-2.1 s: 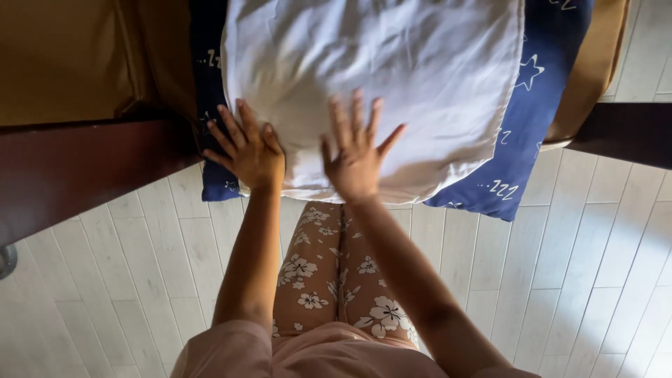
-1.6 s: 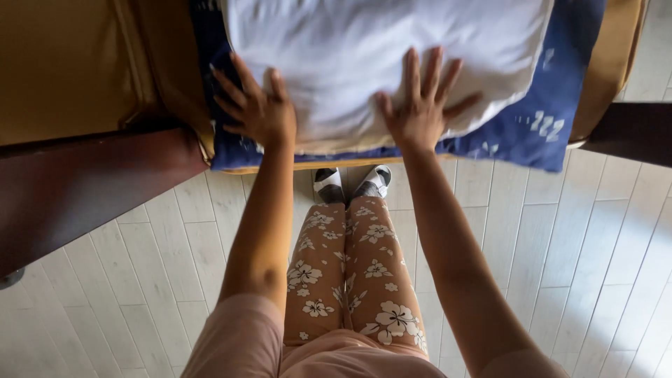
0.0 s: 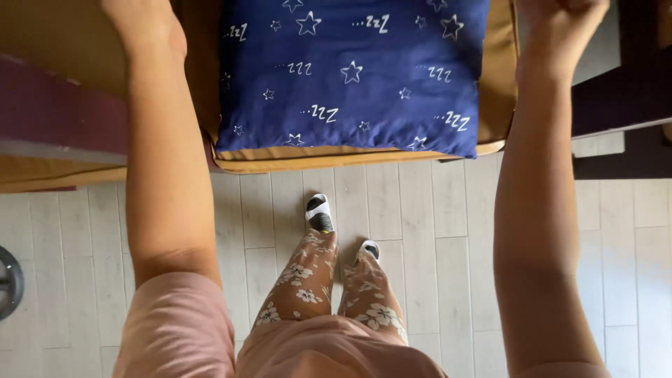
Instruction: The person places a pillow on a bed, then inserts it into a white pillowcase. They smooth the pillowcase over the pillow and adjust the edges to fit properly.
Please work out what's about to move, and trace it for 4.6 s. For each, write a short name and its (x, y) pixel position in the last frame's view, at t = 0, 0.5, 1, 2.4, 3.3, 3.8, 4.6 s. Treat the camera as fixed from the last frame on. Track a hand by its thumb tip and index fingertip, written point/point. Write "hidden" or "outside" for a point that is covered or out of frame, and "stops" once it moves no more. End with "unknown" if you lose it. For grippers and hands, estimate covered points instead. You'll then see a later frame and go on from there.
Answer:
white pillowcase: hidden (375, 172) (359, 240) (256, 261) (242, 260) (241, 270) (271, 209)
right hand: outside (495, 212)/(507, 205) (374, 270)/(374, 247) (297, 280)/(298, 263) (278, 277)/(283, 253) (281, 272)/(285, 256) (263, 247)/(270, 239)

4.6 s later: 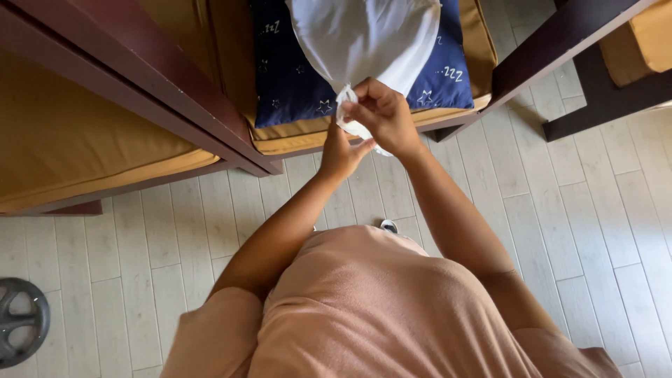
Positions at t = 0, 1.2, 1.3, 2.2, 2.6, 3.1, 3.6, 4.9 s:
white pillowcase: (364, 53) (372, 185) (375, 182) (379, 153) (398, 153) (401, 153) (359, 172) (349, 173)
left hand: (372, 135)/(351, 105) (385, 133)/(383, 140) (387, 133)/(383, 141) (370, 142)/(372, 140) (347, 151)/(347, 151) (296, 175)/(296, 172) (335, 180)/(328, 155) (330, 152)/(331, 145)
right hand: (350, 104)/(352, 100) (384, 122)/(383, 116) (388, 121)/(387, 116) (424, 98)/(428, 94) (465, 76)/(469, 76) (511, 76)/(514, 76) (396, 133)/(396, 130) (365, 154)/(371, 137)

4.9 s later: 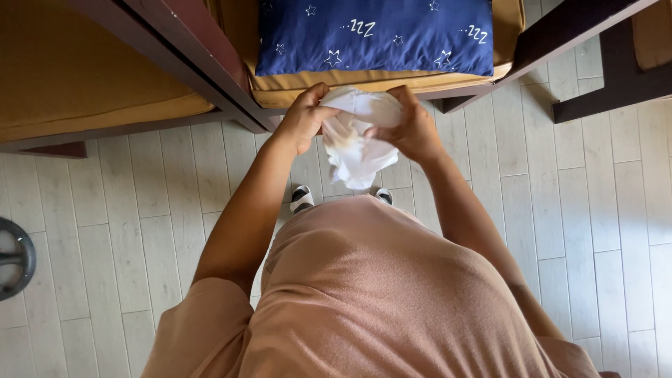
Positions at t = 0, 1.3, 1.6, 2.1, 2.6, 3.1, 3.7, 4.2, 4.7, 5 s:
left hand: (339, 109)/(340, 102) (342, 118)/(337, 100) (352, 106)/(353, 90) (332, 93)/(340, 79) (340, 109)/(337, 98) (364, 129)/(354, 104) (359, 127)/(355, 101) (350, 114)/(354, 93) (339, 100)/(340, 80) (366, 124)/(360, 95)
right hand: (379, 114)/(386, 97) (383, 104)/(375, 90) (371, 123)/(383, 98) (369, 121)/(372, 99) (372, 114)/(366, 105) (375, 117)/(375, 100) (374, 117)/(383, 98) (372, 117)/(381, 100) (359, 124)/(368, 101) (382, 103)/(381, 90)

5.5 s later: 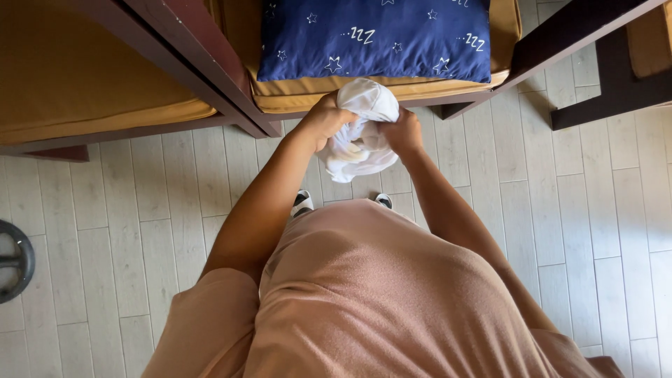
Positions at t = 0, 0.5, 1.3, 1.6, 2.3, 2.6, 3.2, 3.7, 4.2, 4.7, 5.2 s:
white pillowcase: (361, 128) (356, 140) (355, 150) (378, 149) (360, 115) (353, 116) (409, 99) (362, 118) (358, 133) (352, 138) (348, 145)
left hand: (358, 117)/(363, 101) (350, 125)/(351, 118) (356, 116)/(343, 95) (388, 169)/(390, 86) (322, 64)/(376, 81) (273, 79)/(352, 73) (369, 120)/(355, 99) (360, 114)/(361, 99) (353, 116)/(355, 102) (343, 130)/(345, 124) (343, 142)/(336, 131)
right hand: (374, 123)/(381, 108) (360, 129)/(364, 115) (379, 122)/(357, 122) (389, 109)/(362, 123) (382, 142)/(393, 138) (394, 111)/(377, 108) (371, 117)/(376, 94) (405, 89)/(404, 87) (375, 120)/(384, 109) (365, 145)/(374, 118) (363, 132)/(359, 114)

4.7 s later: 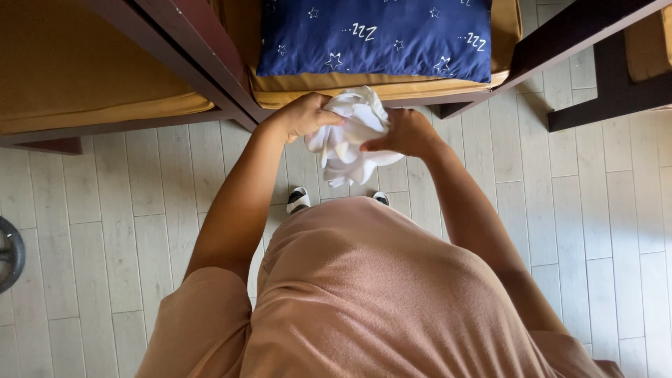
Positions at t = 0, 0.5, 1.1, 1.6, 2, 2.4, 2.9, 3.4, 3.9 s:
white pillowcase: (353, 134) (349, 141) (356, 135) (366, 131) (365, 129) (355, 135) (358, 128) (368, 125) (363, 131)
left hand: (344, 126)/(346, 120) (344, 138)/(337, 127) (344, 122)/(337, 108) (351, 124)/(351, 94) (363, 128)/(362, 106) (346, 110)/(342, 95) (360, 115)/(353, 104) (363, 120)/(368, 95) (355, 114)/(365, 89)
right hand: (365, 142)/(375, 114) (364, 129)/(360, 110) (364, 122)/(364, 103) (375, 110)/(375, 98) (381, 115)/(386, 105) (362, 129)/(367, 102) (375, 110)/(371, 97) (383, 108)/(378, 92) (376, 119)/(365, 106)

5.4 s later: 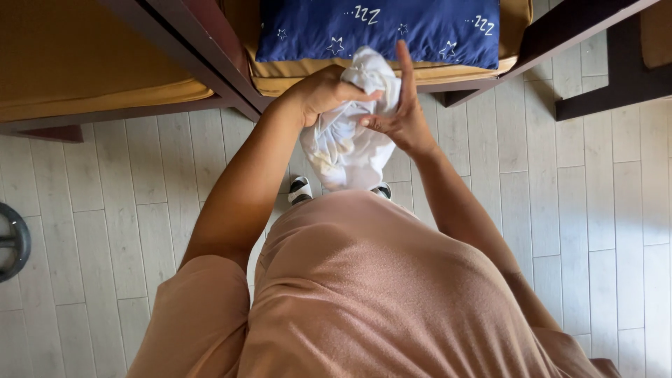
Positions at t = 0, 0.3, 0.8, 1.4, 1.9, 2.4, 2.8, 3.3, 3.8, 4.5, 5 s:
white pillowcase: (354, 124) (359, 134) (359, 113) (400, 104) (387, 103) (390, 96) (385, 113) (381, 113) (372, 114) (375, 104) (373, 120)
left hand: (372, 98)/(381, 89) (361, 117)/(371, 78) (363, 113)/(321, 55) (347, 85)/(360, 83) (371, 99)/(380, 83) (351, 102)/(356, 67) (374, 119)/(376, 104) (343, 111)/(333, 100) (338, 105)/(330, 89) (347, 98)/(354, 90) (364, 124)/(369, 108)
right hand: (360, 122)/(402, 51) (367, 129)/(390, 52) (373, 88)/(372, 73) (448, 91)/(452, 74) (416, 101)/(419, 80) (440, 86)/(442, 74) (422, 95)/(421, 83) (426, 102)/(424, 89) (413, 106)/(411, 96) (396, 108)/(406, 93) (394, 114)/(394, 101)

